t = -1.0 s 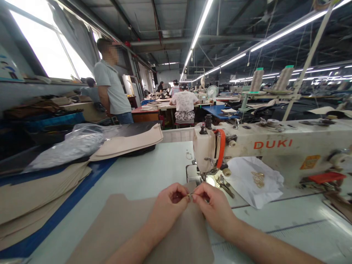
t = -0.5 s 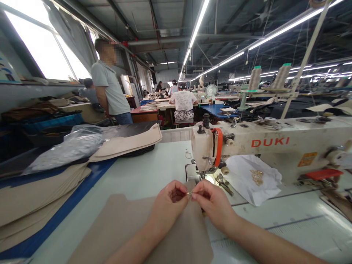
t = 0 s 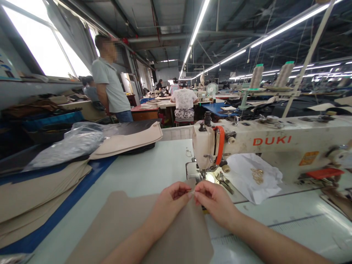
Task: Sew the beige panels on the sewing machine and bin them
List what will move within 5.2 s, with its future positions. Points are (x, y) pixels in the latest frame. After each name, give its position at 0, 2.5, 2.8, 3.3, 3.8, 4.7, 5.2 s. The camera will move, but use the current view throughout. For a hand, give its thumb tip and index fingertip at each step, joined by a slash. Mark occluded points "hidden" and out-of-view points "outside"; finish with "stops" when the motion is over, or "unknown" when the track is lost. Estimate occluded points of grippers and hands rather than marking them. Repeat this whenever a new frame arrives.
beige fabric panel: (142, 232) (146, 244) (145, 243) (148, 238) (149, 233) stops
left hand: (192, 195)/(190, 194) (194, 195)/(198, 202) (193, 195)/(197, 202) (194, 195)/(197, 201) stops
right hand: (196, 196)/(196, 198) (195, 191)/(200, 195) (212, 204)/(209, 211) (205, 219)/(208, 217) (203, 215)/(202, 217) (204, 215)/(205, 219) (204, 216)/(205, 219)

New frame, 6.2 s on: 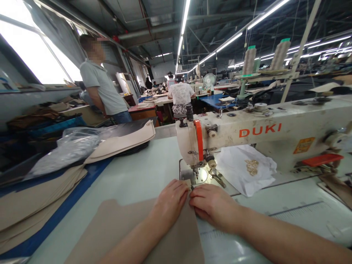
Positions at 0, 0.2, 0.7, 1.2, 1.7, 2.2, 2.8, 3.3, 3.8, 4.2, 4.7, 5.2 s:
beige fabric panel: (137, 235) (136, 238) (132, 245) (156, 215) (158, 207) (156, 208) (153, 219) (154, 215) (157, 206) (156, 208) (156, 216) (128, 260)
left hand: (188, 191)/(190, 195) (187, 192)/(191, 194) (186, 195)/(192, 196) (196, 181)/(200, 182) (195, 178)/(199, 178) (194, 177)/(198, 178) (194, 180)/(198, 178) (193, 182)/(198, 178) (193, 180)/(198, 177) (193, 179)/(199, 176) (194, 178)/(198, 176) (180, 203)/(188, 196)
right hand: (192, 209)/(192, 211) (192, 205)/(191, 206) (191, 206)/(193, 207) (201, 192)/(202, 192) (200, 189)/(201, 189) (201, 188)/(200, 187) (201, 190)/(200, 189) (200, 193)/(199, 193) (200, 191)/(199, 191) (200, 189)/(198, 190) (201, 190)/(199, 189) (194, 204)/(189, 201)

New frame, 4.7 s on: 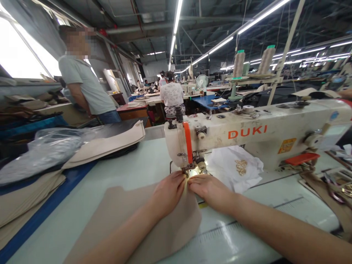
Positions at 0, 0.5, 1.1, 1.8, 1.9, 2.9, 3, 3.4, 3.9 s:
beige fabric panel: (142, 224) outside outside (102, 144) (102, 143) (93, 148) stops
beige fabric panel: (25, 194) (25, 194) (25, 194) (25, 194) (25, 194) outside hidden hidden outside
left hand: (184, 180)/(188, 178) (170, 207)/(178, 199) outside/(125, 261) (113, 147)/(119, 143) (114, 149)/(119, 144) (32, 207)/(22, 207) (23, 210)/(15, 212) outside outside
right hand: (191, 192)/(189, 191) (184, 206)/(179, 204) (189, 208)/(182, 208) (191, 200)/(181, 205) (191, 200)/(180, 205) (191, 201)/(187, 208) (191, 200)/(188, 207) stops

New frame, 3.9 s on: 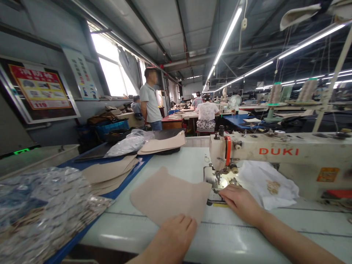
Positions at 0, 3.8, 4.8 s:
beige fabric panel: (171, 198) (186, 204) (196, 193)
left hand: (186, 235)/(196, 230) (180, 181)/(182, 176) (204, 170)/(204, 172)
right hand: (224, 195)/(221, 200) (216, 209)/(214, 205) (219, 204)/(217, 202)

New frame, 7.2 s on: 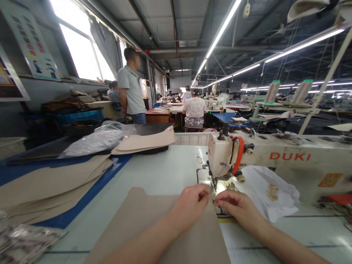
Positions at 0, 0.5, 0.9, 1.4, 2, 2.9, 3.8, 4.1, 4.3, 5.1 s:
gold ring with fabric tab: (215, 199) (218, 190) (219, 191) (216, 193) (216, 197) (216, 199) (213, 197) (213, 197) (214, 196) (215, 195)
left hand: (206, 198)/(210, 200) (211, 198)/(213, 203) (212, 199)/(214, 205) (212, 195)/(212, 201) (211, 200)/(211, 205) (222, 204)/(214, 198) (210, 202)/(209, 201) (209, 201)/(209, 200) (210, 201)/(209, 200) (215, 197)/(210, 196)
right hand: (217, 203)/(215, 203) (221, 195)/(219, 191) (221, 193)/(218, 192) (219, 194)/(215, 191) (219, 196)/(214, 197) (217, 203)/(218, 206) (213, 203)/(215, 198) (216, 203)/(217, 202) (219, 199)/(219, 203) (219, 198)/(219, 200)

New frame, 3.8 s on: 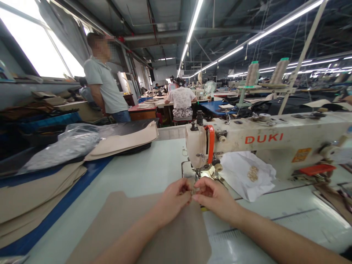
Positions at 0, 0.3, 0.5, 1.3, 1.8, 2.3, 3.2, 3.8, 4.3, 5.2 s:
beige fabric panel: (143, 231) (143, 231) (143, 231) (143, 231) (143, 231) (143, 231) (142, 231) (142, 236) (141, 239) (143, 234)
left hand: (191, 195)/(191, 194) (190, 194)/(190, 194) (191, 194)/(189, 194) (196, 191)/(190, 190) (192, 190)/(191, 191) (193, 189)/(195, 195) (186, 189)/(189, 190) (192, 193)/(195, 199) stops
right hand: (193, 197)/(195, 191) (196, 196)/(198, 195) (199, 192)/(200, 195) (199, 190)/(200, 192) (200, 191)/(198, 195) (199, 191)/(197, 194) (202, 193)/(199, 197) (198, 192)/(199, 196) unknown

